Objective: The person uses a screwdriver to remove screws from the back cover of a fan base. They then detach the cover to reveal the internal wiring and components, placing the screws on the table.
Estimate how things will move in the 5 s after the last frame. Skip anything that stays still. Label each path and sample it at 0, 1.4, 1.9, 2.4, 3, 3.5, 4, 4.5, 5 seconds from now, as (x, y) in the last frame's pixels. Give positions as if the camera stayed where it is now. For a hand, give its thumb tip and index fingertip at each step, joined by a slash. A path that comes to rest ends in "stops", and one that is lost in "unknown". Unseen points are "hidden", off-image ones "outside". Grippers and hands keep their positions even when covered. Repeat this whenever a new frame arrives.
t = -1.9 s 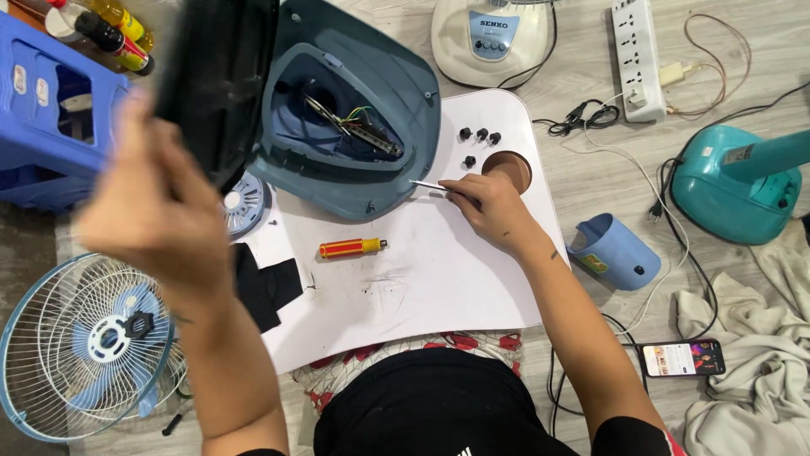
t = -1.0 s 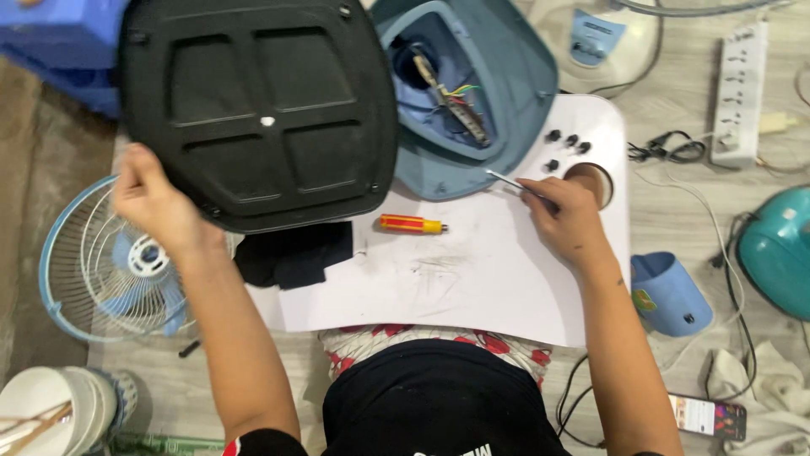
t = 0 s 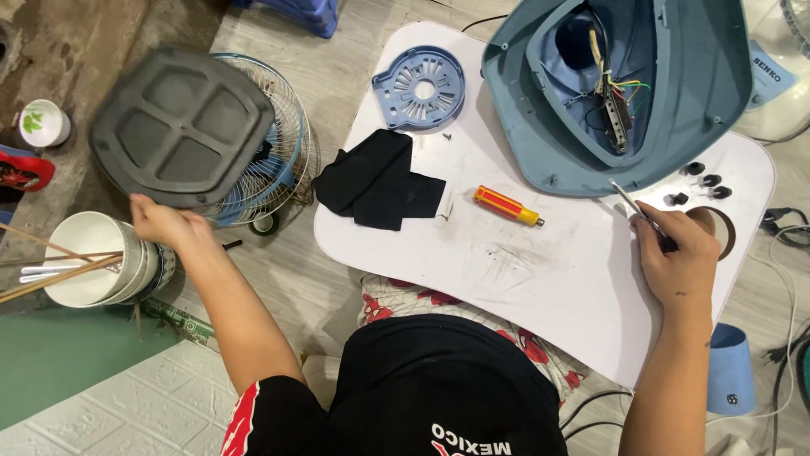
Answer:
black plastic base cover: (184, 129) (234, 131) stops
yellow and red screwdriver handle: (508, 206) (513, 204) (530, 209) (542, 213) (595, 227) (806, 205) (751, 194) (746, 168) (720, 160)
metal screwdriver shaft: (639, 212) (570, 235) (582, 236) (577, 240) (560, 196) (704, 133) (670, 133) (680, 120) (674, 117)
left hand: (137, 195)/(142, 186) (503, 211)/(518, 195) (520, 217)/(531, 204) (536, 216)/(550, 207) (582, 222)/(597, 179) (580, 177)/(587, 169) (571, 188)/(572, 185) (561, 176)/(582, 176) (561, 174)/(585, 177)
right hand: (642, 220)/(636, 207) (591, 250)/(584, 237) (599, 242)/(591, 234) (597, 242)/(589, 238) (588, 241)/(603, 215) (713, 175)/(779, 166) (676, 169)/(722, 166) (665, 168)/(744, 161) (676, 160)/(715, 171)

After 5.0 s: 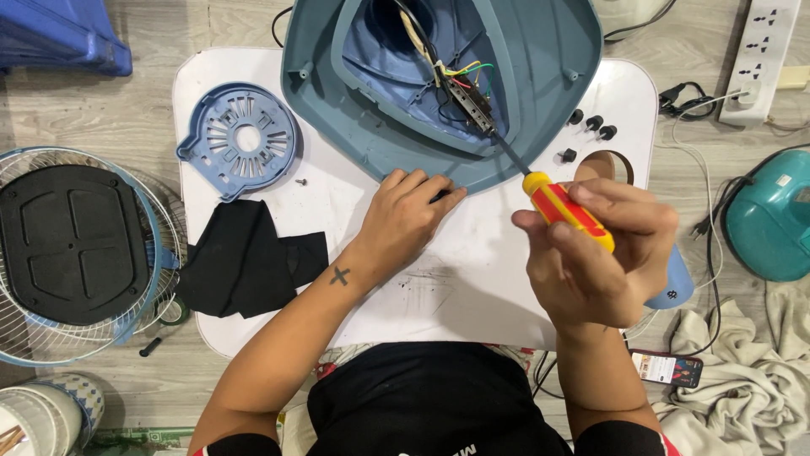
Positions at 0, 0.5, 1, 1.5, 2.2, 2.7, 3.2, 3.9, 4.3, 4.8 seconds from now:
yellow and red screwdriver handle: (568, 213) (584, 208) (581, 203) (558, 228) (558, 211) (553, 204) (584, 211) (571, 224) (585, 230) (595, 221)
metal screwdriver shaft: (510, 153) (516, 154) (519, 176) (518, 187) (513, 180) (510, 175) (523, 188) (521, 186) (530, 181) (533, 172)
left hand: (437, 192)/(462, 187) (441, 187)/(458, 196) (446, 196)/(458, 194) (458, 199)/(462, 184) (513, 165)/(525, 177) (479, 190)/(479, 191) (477, 189)/(476, 192) (483, 198)/(478, 191) (386, 146)/(381, 128) (369, 128)/(362, 118)
right hand: (531, 196)/(566, 228) (563, 214)/(594, 211) (551, 193)/(566, 204) (531, 234)/(558, 211) (547, 213)/(548, 203) (518, 203)/(525, 214) (536, 223)/(557, 203) (572, 216)/(575, 199) (579, 228)/(594, 218) (580, 217)/(609, 210)

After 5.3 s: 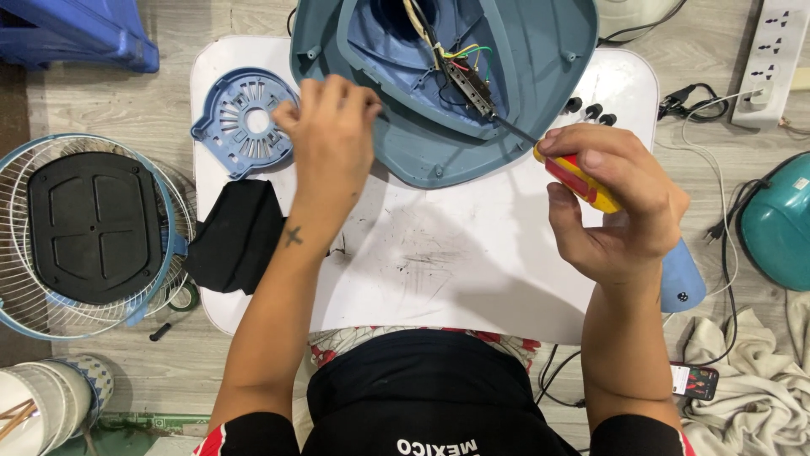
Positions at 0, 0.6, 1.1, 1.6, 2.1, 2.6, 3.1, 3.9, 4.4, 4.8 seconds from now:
yellow and red screwdriver handle: (577, 177) (590, 173) (586, 165) (596, 173) (565, 181) (569, 172) (564, 172) (566, 164) (543, 178) (547, 172)
metal screwdriver shaft: (516, 130) (509, 134) (505, 140) (511, 143) (498, 145) (505, 141) (501, 138) (505, 147) (499, 152) (496, 149)
left hand: (373, 102)/(369, 101) (212, 145)/(222, 132) outside (240, 344)/(285, 320) outside/(308, 438) (260, 393)/(294, 371) (398, 398)/(365, 393) (519, 142)/(535, 148) (517, 153)/(534, 135) (522, 149)/(533, 139)
right hand: (559, 178)/(590, 162) (569, 172)/(614, 157) (548, 164)/(611, 135) (569, 168)/(625, 147) (549, 173)/(566, 168) (535, 168)/(597, 147) (547, 166)/(584, 142) (558, 159)/(540, 161) (547, 177)/(539, 157) (517, 168)/(545, 151)

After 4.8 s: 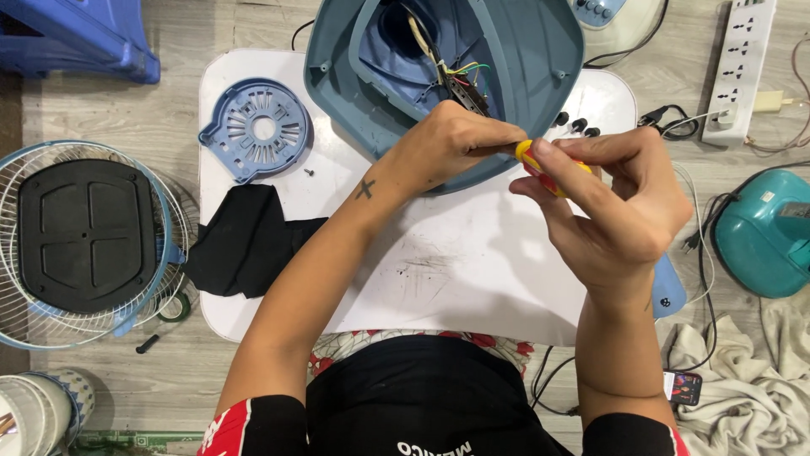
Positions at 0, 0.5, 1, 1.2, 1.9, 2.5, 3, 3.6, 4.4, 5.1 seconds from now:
yellow and red screwdriver handle: (547, 166) (546, 170) (548, 166) (551, 160) (542, 160) (548, 163) (548, 170) (539, 175) (573, 113) (601, 129)
metal screwdriver shaft: (497, 149) (500, 145) (510, 139) (513, 141) (508, 141) (510, 144) (512, 145) (505, 143) (502, 121) (521, 121)
left hand: (519, 152)/(530, 143) (518, 151)/(523, 140) (504, 144)/(518, 138) (504, 142)/(515, 140) (512, 143)/(526, 142) (512, 146)/(522, 137) (512, 145)/(509, 143) (497, 140)/(508, 136) (489, 132)/(484, 125) (486, 113)/(485, 121)
right hand: (519, 164)/(546, 146) (547, 171)/(547, 151) (511, 161)/(543, 142) (545, 147)/(550, 140) (511, 163)/(541, 127) (534, 170)/(549, 136) (560, 175)/(545, 147) (542, 181)/(535, 155) (525, 126)/(523, 118) (526, 126)/(537, 114)

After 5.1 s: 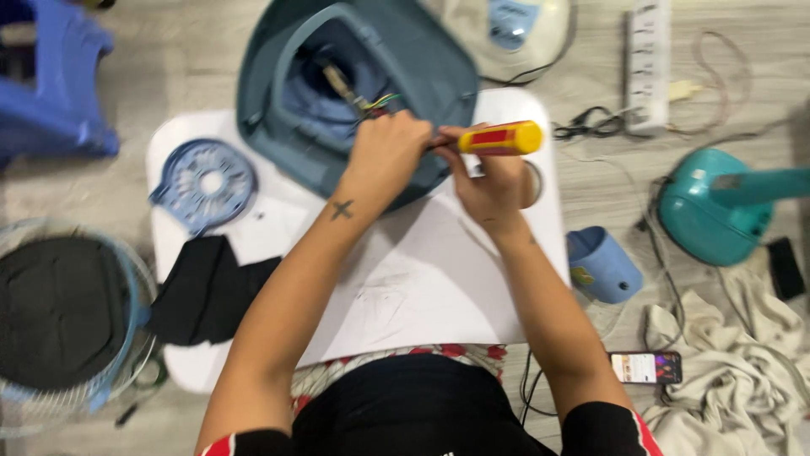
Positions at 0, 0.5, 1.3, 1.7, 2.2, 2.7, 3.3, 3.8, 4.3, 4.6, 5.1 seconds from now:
yellow and red screwdriver handle: (500, 139) (582, 100) (533, 118) (434, 53) (387, 64) (397, 71) (379, 102) (368, 124) (365, 127) (356, 118) (374, 113)
metal screwdriver shaft: (439, 142) (479, 142) (441, 122) (375, 86) hidden hidden hidden hidden hidden hidden hidden
left hand: (413, 139)/(414, 146) (392, 201)/(393, 193) (339, 239)/(340, 231) (318, 207)/(316, 202) (355, 63)/(363, 24) (401, 100)/(416, 31) (372, 117)/(414, 69) (347, 145)/(417, 111) (378, 137)/(414, 122) (407, 132)/(388, 100) (364, 128)/(402, 103)
right hand: (438, 146)/(443, 134) (497, 132)/(490, 120) (451, 120)/(442, 107) (386, 83)/(388, 59) (372, 104)/(379, 65) (377, 103)/(384, 85) (382, 114)/(373, 104) (389, 119)/(385, 111) (374, 122)/(363, 110) (373, 126)/(373, 119) (387, 120)/(374, 113)

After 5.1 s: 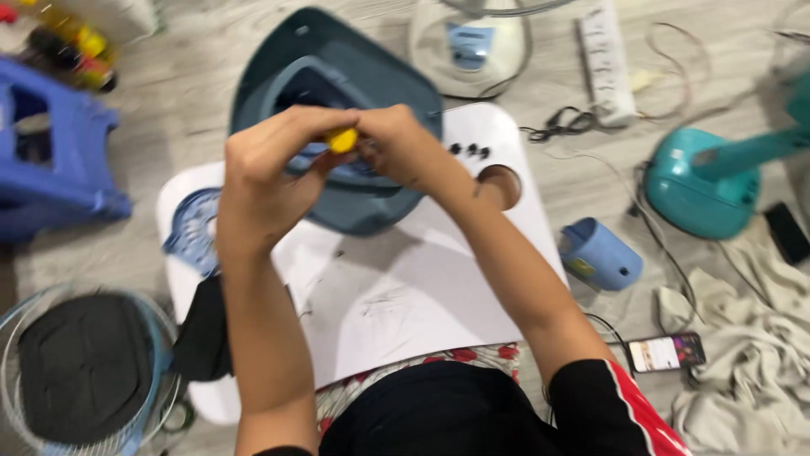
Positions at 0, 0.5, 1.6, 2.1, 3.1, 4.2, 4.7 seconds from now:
yellow and red screwdriver handle: (343, 139) (345, 139) (314, 138) (332, 99) (371, 60) (424, 48) hidden
metal screwdriver shaft: hidden hidden hidden hidden (341, 108) (381, 87) (409, 89)
left hand: (330, 152)/(355, 125) (346, 145)/(358, 116) (362, 120)/(316, 123) (346, 115)/(318, 85) (312, 145)/(328, 114) (325, 129)/(332, 131) (328, 126)/(332, 129)
right hand: (361, 145)/(348, 141) (357, 147)/(352, 141) (335, 134)/(335, 130) (334, 133)/(332, 130) (352, 108)/(330, 85) (397, 74)/(385, 62) (416, 71)/(404, 69)

